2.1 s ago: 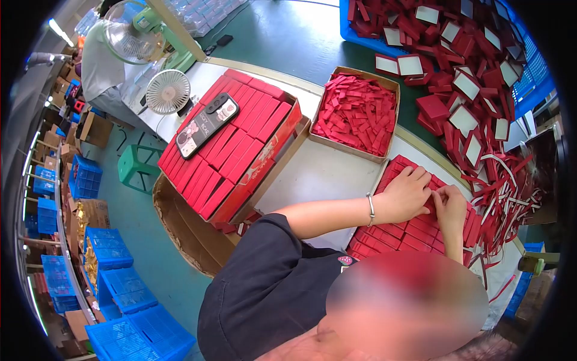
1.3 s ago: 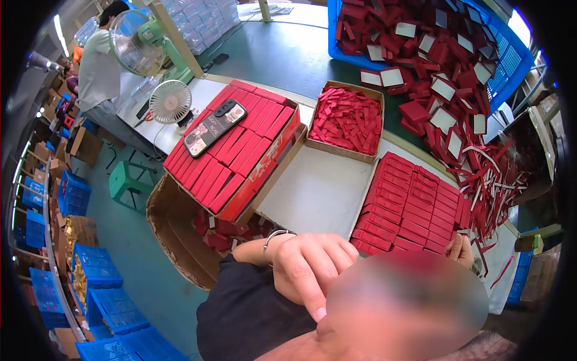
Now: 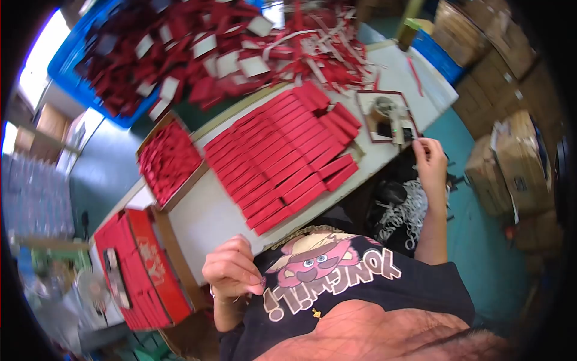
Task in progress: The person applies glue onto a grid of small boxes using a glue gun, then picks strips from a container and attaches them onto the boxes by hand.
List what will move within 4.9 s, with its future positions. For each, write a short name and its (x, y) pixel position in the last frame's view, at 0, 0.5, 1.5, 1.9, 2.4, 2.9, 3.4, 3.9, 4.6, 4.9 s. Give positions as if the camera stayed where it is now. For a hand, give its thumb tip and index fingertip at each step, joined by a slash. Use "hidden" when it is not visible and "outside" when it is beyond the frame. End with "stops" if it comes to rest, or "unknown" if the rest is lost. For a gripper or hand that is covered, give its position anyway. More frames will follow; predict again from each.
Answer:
white hot glue gun: (396, 122) (397, 113) (415, 118) (419, 127) (420, 142) (423, 139) (408, 149) (423, 138) (470, 130) (375, 114)
left hand: (265, 295)/(254, 280) (280, 177)/(270, 149) (365, 167)/(378, 142) (373, 149)/(382, 126) (383, 123)/(383, 115) (378, 123)/(375, 124) (373, 133)/(371, 129) (374, 127)/(374, 129) (248, 171)/(248, 166) (253, 191)/(247, 174)
right hand: (416, 141)/(417, 143) (390, 122)/(402, 122) (411, 126)/(408, 127) (417, 134)/(411, 135) (418, 148)/(414, 154) (421, 147)/(422, 154) (412, 162)/(416, 150) (436, 142)/(434, 134) (465, 141)/(452, 129) (362, 133)/(357, 119)

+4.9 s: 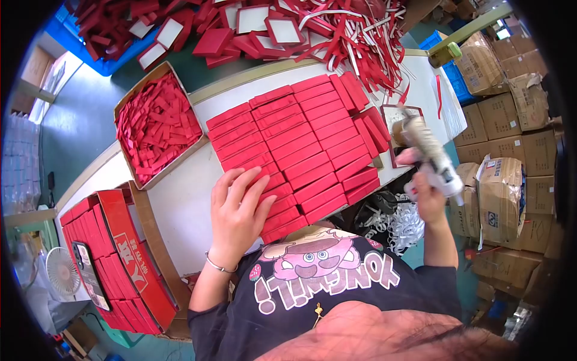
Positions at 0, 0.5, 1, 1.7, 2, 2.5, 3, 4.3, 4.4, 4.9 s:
white hot glue gun: (433, 158) (320, 162) (340, 149) (333, 147) (327, 168) (346, 153) (336, 166) (345, 177) (348, 181) (343, 186)
left hand: (268, 198)/(265, 179) (279, 189)/(267, 155) (276, 189)/(265, 156) (273, 188)/(272, 163) (272, 189)/(273, 165) (272, 187)/(273, 166) (278, 193)/(275, 168) (280, 197)/(279, 175) (285, 203)/(284, 181) (286, 205)/(286, 185)
right hand: (413, 172)/(408, 150) (309, 183)/(314, 168) (333, 166)/(333, 157) (326, 172)/(337, 157) (320, 191)/(325, 179) (345, 170)/(344, 160) (340, 183)/(347, 166) (340, 194)/(353, 178) (340, 203)/(351, 184) (336, 204)/(342, 192)

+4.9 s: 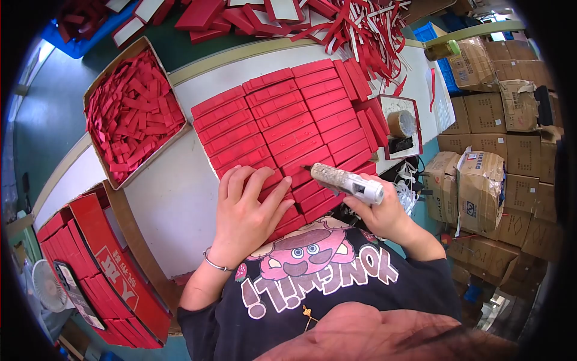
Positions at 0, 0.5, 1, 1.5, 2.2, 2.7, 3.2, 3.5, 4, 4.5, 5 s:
white hot glue gun: (347, 182) (361, 176) (395, 169) (412, 130) (395, 143) stops
red ribbon strip: hidden hidden hidden hidden hidden (313, 204) (307, 173) (309, 170) (311, 168) (304, 171) (306, 172)
left hand: (285, 202)/(287, 181) (284, 199)/(289, 181) (273, 199)/(284, 176) (163, 157)/(159, 138) (126, 116)/(125, 108) (298, 216)/(295, 209) (294, 213)/(299, 184) (297, 211)/(295, 178) (302, 208)/(303, 172) (284, 199)/(285, 168) (189, 82)/(191, 71)
right hand: (341, 202)/(346, 190) (357, 194)/(363, 182) (393, 187)/(402, 167) (411, 140)/(411, 137) (426, 158)/(447, 146) (325, 198)/(327, 191) (321, 164)/(322, 157) (324, 160)/(328, 154) (315, 197)/(316, 171) (317, 193)/(318, 166) (326, 193)/(324, 177)

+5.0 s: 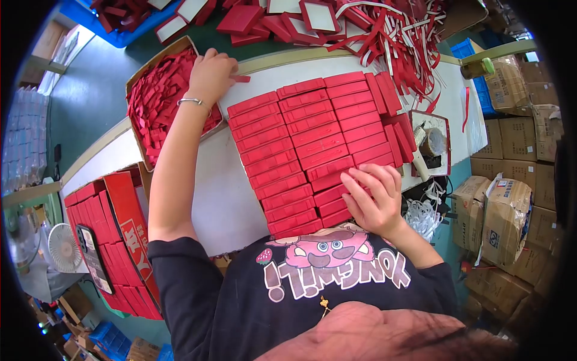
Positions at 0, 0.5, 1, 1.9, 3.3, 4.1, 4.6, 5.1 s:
red ribbon strip: (237, 79) (323, 176) (326, 165) (325, 157) stops
red ribbon strip: hidden hidden hidden hidden (293, 162) (324, 148) stops
left hand: (229, 79)/(231, 69) (298, 184)/(304, 178) (308, 207)/(313, 191) (324, 207)/(321, 160) (287, 170)/(282, 165) (278, 181)/(294, 165) (288, 183)/(312, 150) (295, 182)/(320, 149)
right hand: (347, 193)/(346, 176) (344, 190)/(344, 171) (343, 156)/(343, 152) (332, 189)/(337, 155) (335, 179)/(335, 152) (341, 147)/(339, 145) (341, 144)/(341, 132) (332, 176)/(336, 145)

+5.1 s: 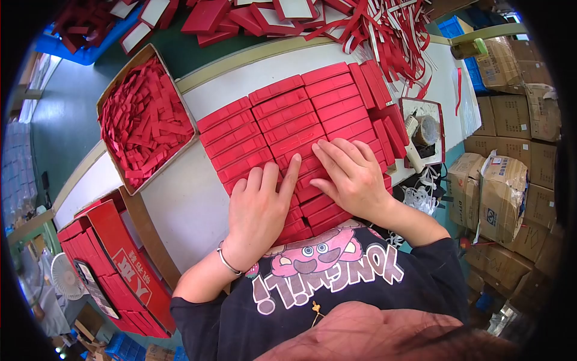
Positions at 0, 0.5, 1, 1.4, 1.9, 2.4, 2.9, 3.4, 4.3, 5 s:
white hot glue gun: (412, 145) (412, 145) (412, 145) (412, 145) (412, 145) (412, 145) (412, 145) (412, 145) (438, 139) (393, 201)
red ribbon strip: hidden (277, 185) (293, 183) (291, 144) (295, 141) (299, 140) (300, 141) (289, 130) stops
left hand: (275, 191)/(299, 155) (276, 189)/(259, 140) (259, 190)/(263, 177) (283, 188)/(284, 160) (296, 190)/(282, 147) (303, 186)/(288, 143) (296, 185)/(285, 146) (293, 177)/(291, 138) (312, 228)/(330, 208) (284, 219)/(284, 195)
right hand: (315, 181)/(317, 148) (301, 195)/(302, 163) (315, 175)/(311, 166) (309, 137)/(306, 129) (312, 156)/(313, 134) (309, 175)/(313, 136) (312, 168)/(315, 134) (406, 148)/(414, 135) (425, 145)/(420, 138) (376, 219)/(379, 199)

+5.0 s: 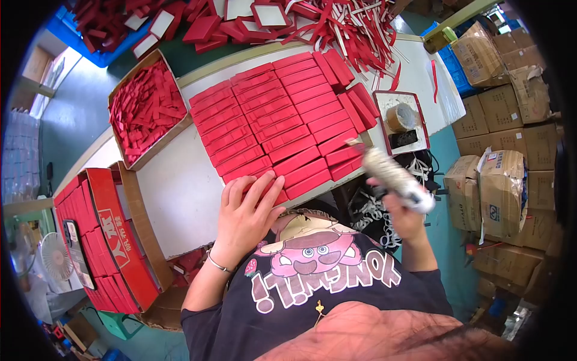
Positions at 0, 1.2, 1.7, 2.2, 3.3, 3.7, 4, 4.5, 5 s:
white hot glue gun: (395, 177) (361, 167) (358, 184) (349, 194) (366, 195) (356, 208) (371, 196) (373, 200) (364, 217)
left hand: (280, 208)/(280, 179) (295, 211)/(284, 173) (296, 215)/(291, 185) (296, 215)/(293, 187) (297, 217)/(303, 196) (296, 215)/(304, 195) (296, 213)/(304, 195) (295, 213)/(307, 194) (297, 220)/(308, 204)
right hand: (379, 197)/(380, 177) (357, 184)/(359, 174) (360, 201)/(361, 180) (346, 211)/(351, 198) (371, 209)/(376, 191) (352, 223)/(360, 207) (366, 212)/(375, 203) (376, 213)/(384, 202) (360, 232)/(367, 217)

